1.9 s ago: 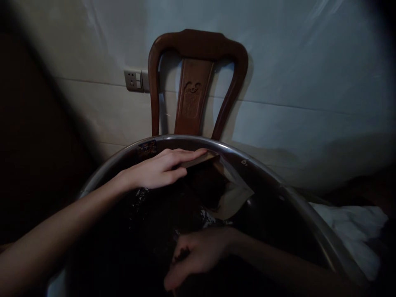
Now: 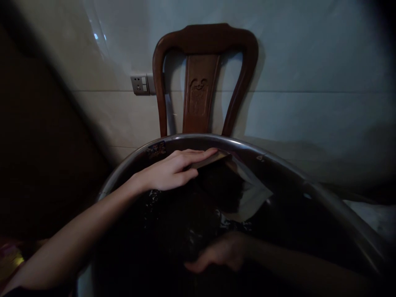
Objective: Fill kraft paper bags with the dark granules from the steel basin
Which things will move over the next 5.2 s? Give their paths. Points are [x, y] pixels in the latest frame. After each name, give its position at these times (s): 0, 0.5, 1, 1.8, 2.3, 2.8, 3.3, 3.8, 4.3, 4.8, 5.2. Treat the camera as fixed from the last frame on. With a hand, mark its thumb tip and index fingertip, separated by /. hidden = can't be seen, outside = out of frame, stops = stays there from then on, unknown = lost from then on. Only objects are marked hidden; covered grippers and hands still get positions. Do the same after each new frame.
kraft paper bag with dark red lining: [228, 186] [229, 185] [214, 173] [227, 185] [229, 182] [227, 184] [208, 167] [215, 166] [211, 168] [212, 171] [215, 174]
left hand: [199, 171]/[221, 149] [199, 170]/[220, 149] [200, 175]/[226, 155] [198, 172]/[220, 151] [197, 171]/[220, 151] [196, 171]/[222, 150] [192, 164]/[217, 145] [181, 147]/[193, 147] [175, 149]/[190, 154] [188, 158]/[187, 156] [188, 162]/[197, 151]
right hand: [185, 271]/[199, 286] outside [207, 187]/[202, 180] [176, 296]/[172, 290] unknown

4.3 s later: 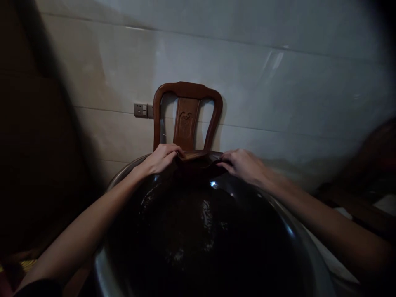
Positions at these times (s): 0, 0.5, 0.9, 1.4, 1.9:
kraft paper bag with dark red lining: [198, 167] [198, 172] [200, 175] stops
left hand: [176, 155]/[185, 159] [183, 162]/[182, 162] [183, 166]/[188, 159] [181, 161]/[180, 160] [185, 166]/[185, 161]

